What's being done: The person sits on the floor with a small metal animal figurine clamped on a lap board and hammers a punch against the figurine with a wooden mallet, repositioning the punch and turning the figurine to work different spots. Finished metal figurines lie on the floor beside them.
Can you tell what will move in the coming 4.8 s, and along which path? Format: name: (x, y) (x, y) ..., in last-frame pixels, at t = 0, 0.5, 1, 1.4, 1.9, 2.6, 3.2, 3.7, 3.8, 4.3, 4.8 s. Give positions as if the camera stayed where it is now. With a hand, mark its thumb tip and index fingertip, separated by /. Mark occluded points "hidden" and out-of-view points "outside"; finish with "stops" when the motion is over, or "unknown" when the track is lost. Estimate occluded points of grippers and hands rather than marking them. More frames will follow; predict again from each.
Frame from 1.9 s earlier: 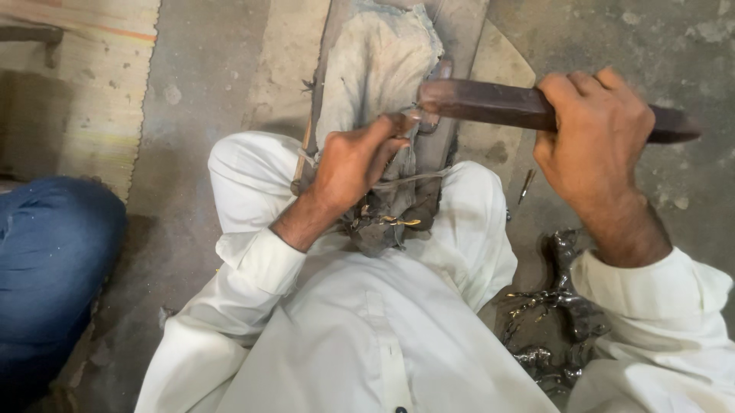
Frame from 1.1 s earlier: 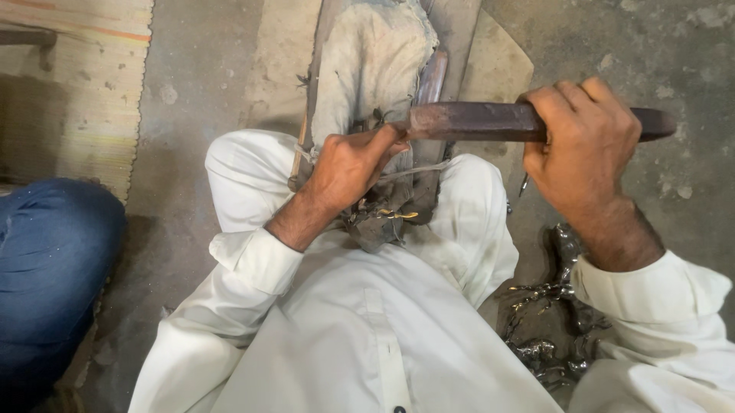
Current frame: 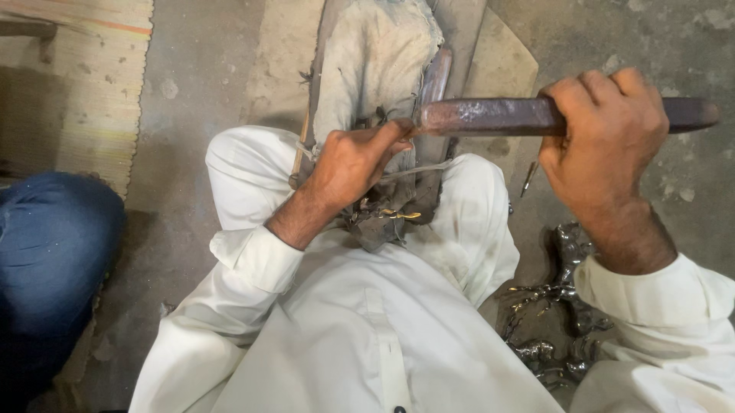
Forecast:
dark wooden mallet stick: (568, 116) (546, 124) (544, 133) (568, 120) (557, 129) (571, 131) (541, 138) (556, 140) (558, 137) (572, 139) (565, 141)
small punch with brown handle: (410, 132) (385, 119) (405, 142) (413, 142) (411, 143) (408, 137) (409, 154) (412, 153) (408, 148) (409, 152) (405, 143)
left hand: (407, 147)/(407, 123) (395, 138)/(388, 115) (398, 151)/(404, 134) (403, 153)/(408, 134) (405, 152)/(413, 131) (404, 144)/(406, 124) (405, 158)/(400, 146) (401, 158)/(404, 147) (401, 157)/(403, 145) (407, 157)/(408, 141) (400, 148)/(399, 134)
right hand: (559, 111)/(555, 104) (538, 128)/(545, 119) (545, 127)/(541, 118) (557, 130)/(555, 110) (541, 130)/(550, 113) (552, 137)/(559, 115) (537, 137)/(541, 130) (563, 139)/(555, 130) (563, 142)/(551, 127) (574, 148)/(563, 138) (557, 147)/(553, 126)

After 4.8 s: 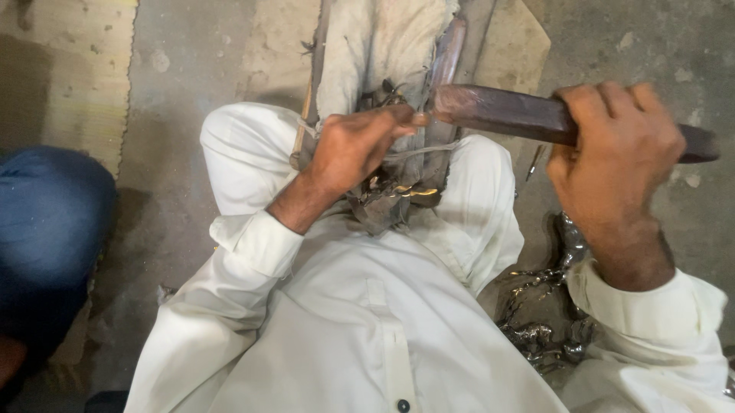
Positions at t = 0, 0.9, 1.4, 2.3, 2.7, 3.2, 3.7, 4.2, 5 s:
dark wooden mallet stick: (577, 123) (442, 147) (473, 150) (541, 99) (551, 88) (565, 66) (567, 75) (556, 74) (586, 81)
small punch with brown handle: (410, 123) (366, 90) (342, 92) (389, 129) (389, 128) (399, 122) (397, 119) (372, 114) (397, 127)
engraved metal animal figurine: (384, 149) (374, 134) (367, 137) stops
left hand: (404, 128)/(403, 114) (374, 118)/(370, 100) (362, 125)/(352, 98) (386, 138)/(393, 118) (396, 138)/(393, 123) (402, 137)/(401, 110) (402, 136)/(397, 109) (392, 130)/(378, 107) (397, 139)/(401, 114)
right hand: (568, 129)/(565, 107) (391, 167)/(403, 171) (443, 173)/(449, 166) (524, 101)/(526, 76) (540, 94)/(534, 62) (550, 84)/(550, 67) (548, 82)/(546, 61) (545, 92)/(540, 66) (557, 87)/(550, 62)

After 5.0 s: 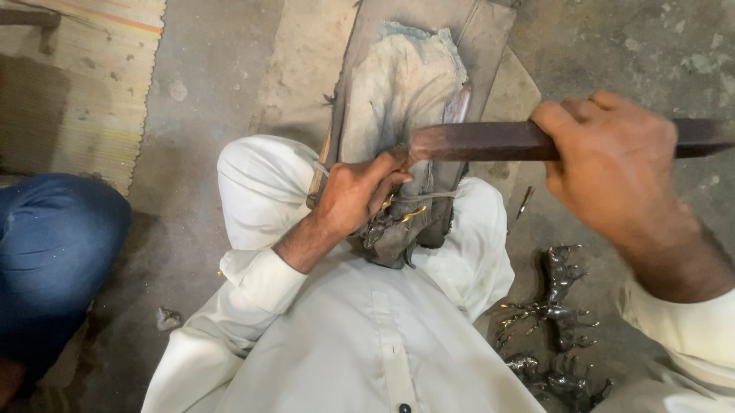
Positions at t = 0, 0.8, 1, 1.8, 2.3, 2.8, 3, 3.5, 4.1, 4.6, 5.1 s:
dark wooden mallet stick: (574, 140) (569, 124) (565, 121) (574, 126) (560, 116) (564, 124) (559, 123) (575, 125) (498, 291) hidden hidden
small punch with brown handle: (401, 164) (394, 149) (397, 156) (403, 161) (404, 158) (404, 158) (405, 158) (381, 149) (331, 158) (337, 161) (318, 174)
left hand: (400, 174)/(405, 153) (403, 169)/(398, 143) (402, 170)/(398, 141) (406, 178)/(406, 149) (406, 176)/(405, 150) (408, 175)/(405, 148) (405, 175)/(406, 146) (396, 166)/(385, 143) (346, 177)/(339, 159) (350, 179)/(346, 165) (320, 185)/(330, 178)
right hand: (548, 141)/(543, 121) (556, 126)/(560, 110) (549, 124)/(546, 104) (557, 133)/(534, 109) (552, 129)/(550, 110) (552, 129)/(546, 111) (552, 132)/(543, 111) (552, 143)/(542, 118) (492, 248)/(492, 250) (477, 191)/(482, 179) (408, 215)/(426, 210)

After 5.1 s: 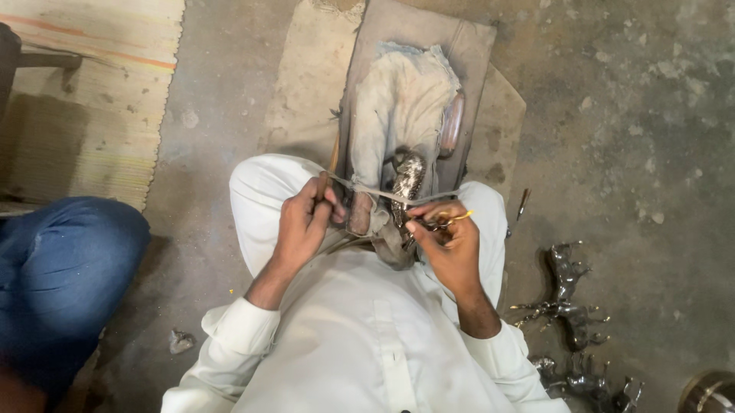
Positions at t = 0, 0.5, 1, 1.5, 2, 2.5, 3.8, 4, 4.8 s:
dark wooden mallet stick: hidden hidden hidden hidden hidden (496, 288) (515, 190) (522, 186) (536, 201)
small punch with brown handle: (322, 190) (393, 176) (388, 184) (335, 190) (315, 167) (317, 144) (418, 183) (422, 183) (423, 191)
left hand: (324, 202)/(333, 194) (387, 201)/(411, 150) (388, 198)/(404, 142) (349, 214)/(330, 169) (319, 175)/(324, 159) (332, 160)/(324, 135) (415, 196)/(421, 177) (419, 198)/(423, 177) (417, 207)/(426, 184)
right hand: (411, 224)/(429, 217) (417, 232)/(440, 229) (446, 207)/(470, 180) (433, 208)/(442, 187) (468, 215)/(469, 202) (475, 268)/(484, 254) (507, 198)/(514, 174) (510, 194)/(519, 168) (516, 204)/(535, 194)

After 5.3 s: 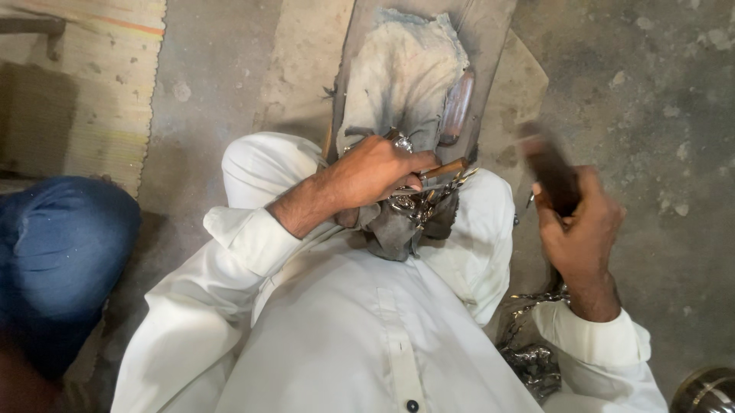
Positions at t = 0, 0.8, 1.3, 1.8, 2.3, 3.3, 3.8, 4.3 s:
dark wooden mallet stick: (560, 189) (555, 195) (551, 197) (518, 187) (524, 168) (538, 151) (538, 145) (533, 123)
small punch with brown handle: (430, 174) (429, 173) (428, 171) (408, 108) (439, 125) (437, 128) (434, 124) (432, 117)
left hand: (422, 188)/(432, 168) (419, 186)/(433, 168) (415, 183)/(431, 161) (407, 136)/(404, 107) (432, 146)/(441, 117) (431, 144)/(440, 117) (425, 144)/(434, 117) (424, 143)/(433, 112)
right hand: (536, 192)/(559, 183) (547, 202)/(555, 186) (545, 202)/(550, 180) (492, 205)/(501, 188) (500, 177)/(519, 166) (522, 163)/(535, 141) (522, 156)/(534, 137) (516, 140)/(537, 120)

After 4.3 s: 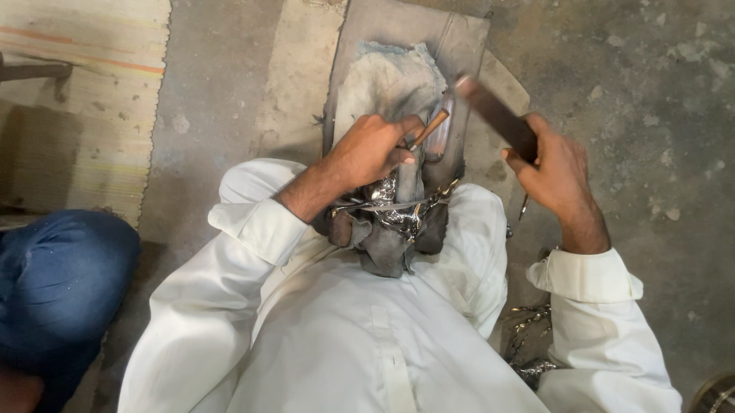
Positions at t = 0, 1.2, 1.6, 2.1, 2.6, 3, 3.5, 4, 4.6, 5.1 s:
dark wooden mallet stick: (519, 138) (526, 136) (524, 142) (524, 146) (527, 149) (536, 214) (510, 268) hidden hidden hidden
small punch with brown handle: (421, 137) (417, 140) (416, 144) (415, 146) (409, 149) (293, 147) (325, 191) (329, 187) (322, 160) (332, 145)
thin grey strap: (388, 208) (388, 208) (388, 208) (388, 208) (388, 208) (388, 208) (388, 208) (385, 204) (376, 195) (375, 193)
left hand: (415, 162)/(421, 132) (411, 163)/(414, 137) (409, 165)/(412, 140) (407, 166)/(412, 140) (405, 163)/(409, 141) (304, 163)/(301, 155) (341, 209)/(338, 192) (346, 196)/(342, 177) (355, 155)/(343, 170) (368, 151)/(351, 144)
right hand: (505, 154)/(523, 135) (511, 146)/(527, 126) (516, 157)/(519, 136) (518, 161)/(522, 141) (518, 162)/(521, 140) (509, 204)/(520, 208) (504, 256)/(508, 250) (432, 197)/(436, 188) stops

